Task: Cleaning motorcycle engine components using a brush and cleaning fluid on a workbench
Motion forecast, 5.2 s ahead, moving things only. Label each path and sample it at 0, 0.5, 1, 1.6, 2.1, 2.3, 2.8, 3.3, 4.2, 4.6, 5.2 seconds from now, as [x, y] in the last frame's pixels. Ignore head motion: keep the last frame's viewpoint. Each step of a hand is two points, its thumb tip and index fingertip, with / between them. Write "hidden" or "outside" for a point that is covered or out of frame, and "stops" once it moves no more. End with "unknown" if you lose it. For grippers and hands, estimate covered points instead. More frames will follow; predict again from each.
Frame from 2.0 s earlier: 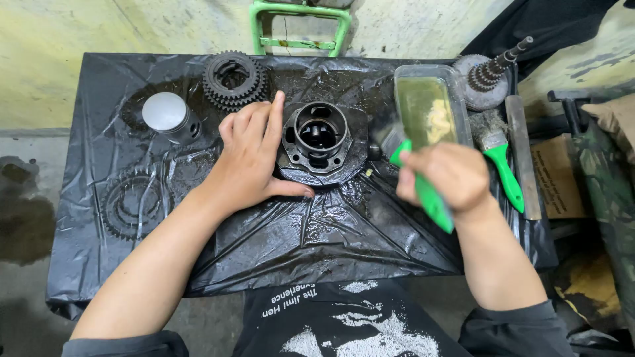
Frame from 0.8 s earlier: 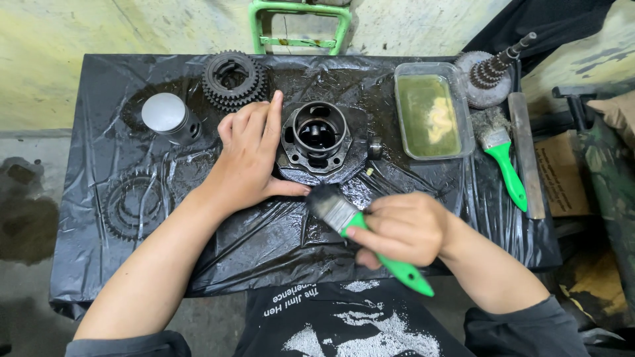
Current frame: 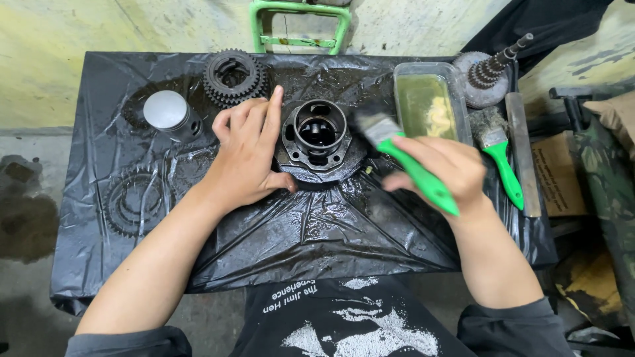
green-handled paintbrush: [405, 157] [408, 167] [408, 168] [402, 174] [405, 198] [417, 179] [377, 214] [365, 209] [385, 222] [408, 210] [374, 232]
left hand: [302, 199]/[277, 91] [306, 149]/[317, 115] [315, 141]/[312, 139] [285, 194]/[303, 116] [324, 196]/[311, 134] [328, 200]/[315, 135] [305, 199]/[306, 114] stops
right hand: [381, 180]/[397, 140] [394, 178]/[396, 152] [400, 176]/[399, 156] [397, 177]/[389, 161] [399, 202]/[391, 188] [415, 175]/[405, 165] [367, 224]/[367, 204] [357, 214]/[350, 200] [377, 234]/[368, 212] [403, 206]/[389, 197] [356, 248]/[357, 219]

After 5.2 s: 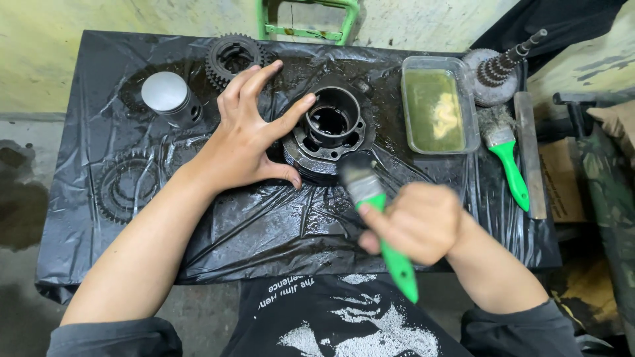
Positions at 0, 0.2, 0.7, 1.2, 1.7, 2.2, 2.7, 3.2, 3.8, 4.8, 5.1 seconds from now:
green-handled paintbrush: [379, 224] [369, 231] [379, 219] [409, 198] [414, 192] [345, 234] [392, 219] [396, 209] [399, 188] [392, 200] [422, 170]
left hand: [305, 189]/[311, 101] [306, 190]/[312, 102] [306, 189]/[311, 100] [305, 189]/[312, 100] [306, 189]/[311, 100] [299, 196]/[312, 100] [301, 148]/[313, 102] stops
right hand: [360, 240]/[362, 210] [360, 251]/[354, 223] [370, 236]/[366, 211] [391, 201]/[394, 181] [411, 180]/[412, 181] [332, 259]/[331, 229] [385, 217]/[377, 207] [388, 203]/[381, 193] [391, 189]/[388, 171] [387, 197]/[379, 191] [423, 162]/[413, 159]

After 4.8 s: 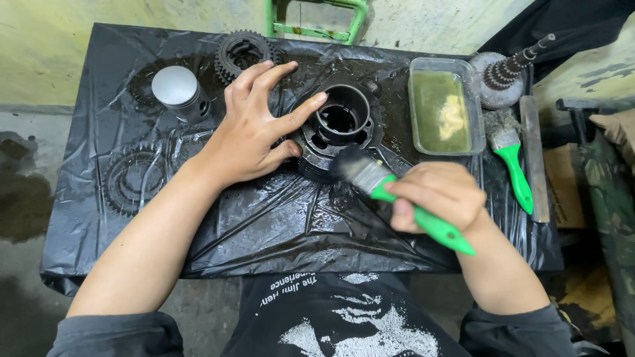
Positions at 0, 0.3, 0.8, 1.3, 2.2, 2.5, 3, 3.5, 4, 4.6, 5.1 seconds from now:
green-handled paintbrush: [399, 199] [429, 171] [411, 187] [405, 194] [393, 193] [432, 180] [417, 184] [423, 163] [409, 186] [404, 206] [410, 127]
right hand: [394, 196]/[386, 190] [430, 163]/[420, 159] [410, 183]/[397, 168] [398, 194]/[392, 176] [383, 195]/[379, 177] [425, 184]/[423, 161] [411, 183]/[407, 169] [422, 161]/[416, 152] [404, 183]/[395, 170] [397, 204]/[384, 191] [394, 142]/[407, 114]

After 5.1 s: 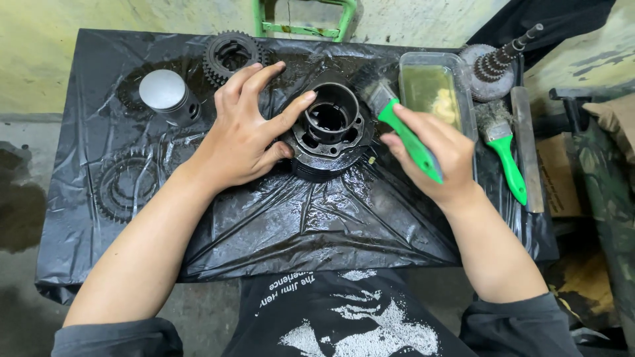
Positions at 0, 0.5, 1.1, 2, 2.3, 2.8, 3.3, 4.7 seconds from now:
green-handled paintbrush: [400, 123] [407, 138] [418, 180] [397, 199] [381, 208] [386, 204] [394, 188] [413, 168]
black finned engine cylinder block: [327, 128] [328, 128] [327, 128] [318, 133] [318, 134] [319, 133] [316, 134] [324, 130]
left hand: [300, 147]/[310, 97] [300, 146]/[310, 97] [307, 125]/[313, 102] [305, 121]/[316, 102] [312, 121]/[310, 113] [328, 139]/[317, 125] [290, 190]/[287, 75] [303, 184]/[283, 76]
right hand: [384, 139]/[396, 111] [398, 138]/[399, 125] [411, 189]/[399, 169] [396, 209]/[376, 190] [382, 216]/[360, 204] [382, 209]/[365, 195] [394, 188]/[377, 179] [408, 162]/[396, 146]

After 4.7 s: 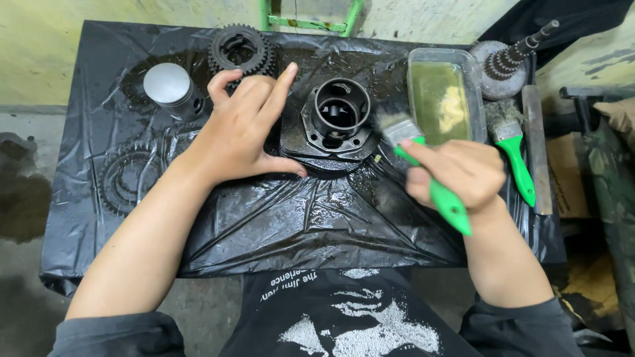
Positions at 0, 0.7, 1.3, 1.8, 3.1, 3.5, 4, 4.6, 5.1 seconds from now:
green-handled paintbrush: [422, 167] [420, 183] [433, 151] [405, 212] [431, 160] [426, 170] [424, 172] [422, 181] [417, 180]
right hand: [416, 161]/[404, 144] [412, 168]/[419, 183] [434, 141]/[417, 136] [396, 233]/[384, 205] [411, 174]/[417, 144] [408, 175]/[409, 156] [412, 174]/[409, 160] [419, 186]/[402, 164] [411, 185]/[394, 164]

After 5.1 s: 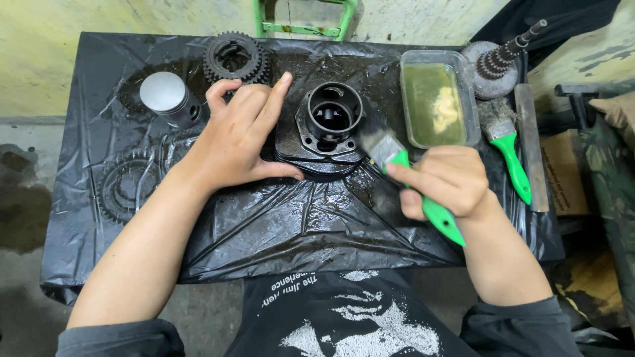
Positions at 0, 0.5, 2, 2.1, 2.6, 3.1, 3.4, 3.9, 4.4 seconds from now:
green-handled paintbrush: [410, 181] [405, 186] [398, 195] [416, 174] [392, 197] [387, 206] [409, 184] [407, 188] [417, 166]
right hand: [404, 187]/[387, 166] [404, 210]/[385, 176] [390, 214]/[374, 185] [415, 171]/[393, 160] [386, 220]/[367, 188] [380, 228]/[361, 196] [407, 187]/[385, 174] [405, 191]/[382, 175] [418, 159]/[397, 143]

